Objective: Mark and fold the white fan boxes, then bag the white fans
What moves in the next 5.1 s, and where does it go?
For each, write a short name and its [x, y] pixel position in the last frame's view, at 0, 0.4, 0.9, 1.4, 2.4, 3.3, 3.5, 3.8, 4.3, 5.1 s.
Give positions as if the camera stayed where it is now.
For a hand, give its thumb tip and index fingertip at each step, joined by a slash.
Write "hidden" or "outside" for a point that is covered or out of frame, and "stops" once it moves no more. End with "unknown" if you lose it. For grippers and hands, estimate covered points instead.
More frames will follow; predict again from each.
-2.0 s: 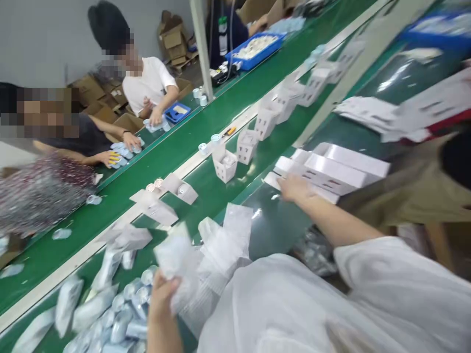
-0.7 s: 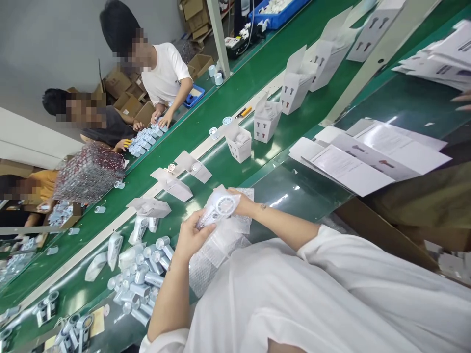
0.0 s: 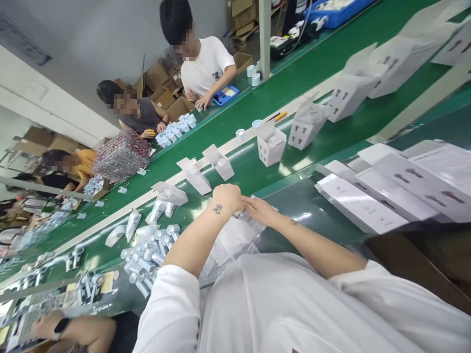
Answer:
white printed fan box: [249, 211] [246, 203] [244, 211] [236, 209] stops
white printed fan box: [195, 176] [195, 176] [195, 177] [201, 156] [185, 164] [189, 162] [190, 162] [193, 161] [204, 156] [221, 165]
white printed fan box: [171, 193] [171, 193] [171, 193] [171, 193] [171, 193] [171, 193] [171, 193] [171, 193] [171, 193] [197, 173]
left hand: [245, 205]/[240, 200] [246, 211]/[247, 212] [259, 224]/[259, 222] [186, 194]/[187, 186] [178, 182]/[175, 171] [179, 176]/[171, 166] [181, 178]/[173, 166] [186, 179]/[181, 167] [190, 192]/[195, 192] [206, 186]/[209, 181]
right hand: [241, 203]/[235, 204] [251, 206]/[244, 204] [188, 180]/[199, 160] [201, 142]/[204, 139] [195, 149]/[197, 144] [200, 150]/[205, 144] [201, 149]/[206, 142] [205, 146]/[209, 140] [204, 158]/[212, 141] [229, 173]/[230, 172]

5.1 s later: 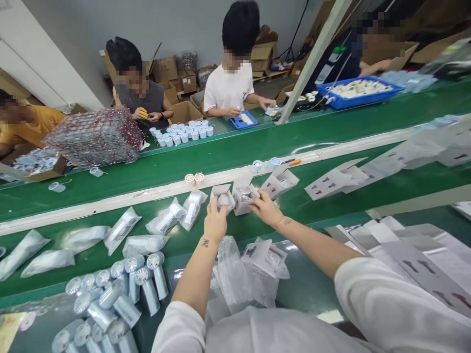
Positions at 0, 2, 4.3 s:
white printed fan box: [244, 195] [440, 205] [440, 205]
white printed fan box: [222, 199] [394, 210] [394, 210]
white printed fan box: hidden [391, 255] [175, 189]
left hand: [221, 215]/[224, 210] [194, 256]/[197, 239] [146, 220]/[142, 219]
right hand: [249, 206]/[248, 205] [348, 254]/[349, 241] [178, 201]/[184, 186]

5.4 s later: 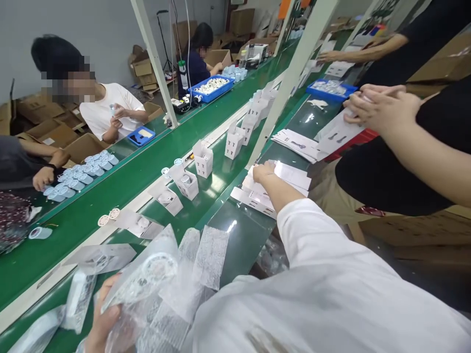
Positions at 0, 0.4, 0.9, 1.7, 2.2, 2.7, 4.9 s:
bagged handheld fan: [136, 280] [148, 278] [187, 232] [188, 241] hidden hidden hidden
white printed fan box: [256, 187] [263, 183] [212, 209] [206, 227] [203, 242] [204, 253] [104, 251]

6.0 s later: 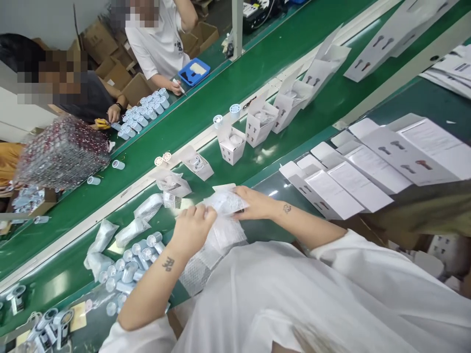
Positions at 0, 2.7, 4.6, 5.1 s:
white printed fan box: [309, 191] hidden [117, 193] [138, 207]
left hand: [206, 223]/[210, 215] [194, 211]/[188, 198] unknown

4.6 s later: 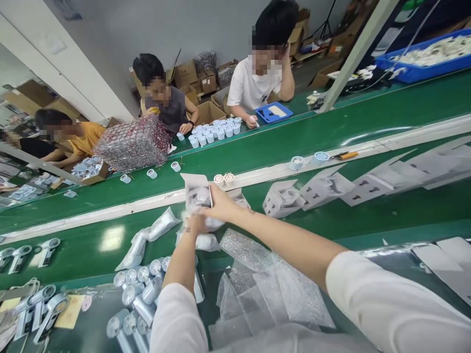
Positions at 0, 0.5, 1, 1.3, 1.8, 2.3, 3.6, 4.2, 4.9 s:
white printed fan box: [197, 194] [196, 216] [231, 216] [231, 216] [231, 216] [231, 216] hidden hidden hidden
bagged handheld fan: hidden [154, 232] [281, 250] [370, 271] [412, 280] hidden hidden hidden hidden
white printed fan box: hidden hidden outside outside [365, 260] [383, 275] [192, 217] stops
bagged handheld fan: hidden hidden hidden hidden hidden hidden [223, 236] [227, 233] [327, 265]
white printed fan box: hidden hidden hidden hidden hidden hidden [311, 270] [313, 270] [331, 274]
right hand: [200, 211]/[200, 187] [205, 230]/[196, 206] outside outside [397, 271]/[396, 281] [408, 294]/[393, 282] [310, 287]/[298, 281] [315, 289]/[302, 276] [320, 281]/[301, 270]

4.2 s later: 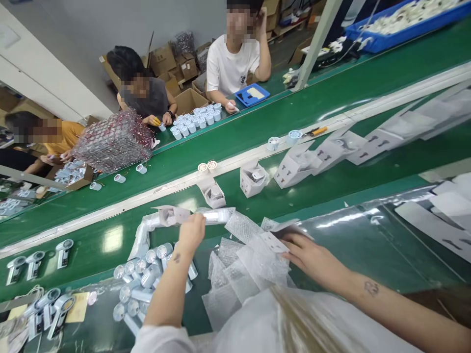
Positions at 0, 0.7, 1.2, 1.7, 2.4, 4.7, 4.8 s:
bagged handheld fan: [213, 217] [288, 230] [313, 236] hidden hidden hidden hidden
white printed fan box: [283, 236] [338, 250] [398, 268] [379, 251] [431, 352] [168, 222] [168, 222]
left hand: [196, 222]/[198, 215] [281, 258]/[277, 240] [316, 248]/[305, 242] [325, 255]/[316, 242] [297, 301]/[290, 285] [152, 222]/[143, 212] [161, 206]/[154, 197]
right hand: [285, 251]/[275, 243] [289, 244]/[275, 238] [313, 262]/[307, 216] [306, 249]/[284, 210] [305, 306]/[285, 269] unknown

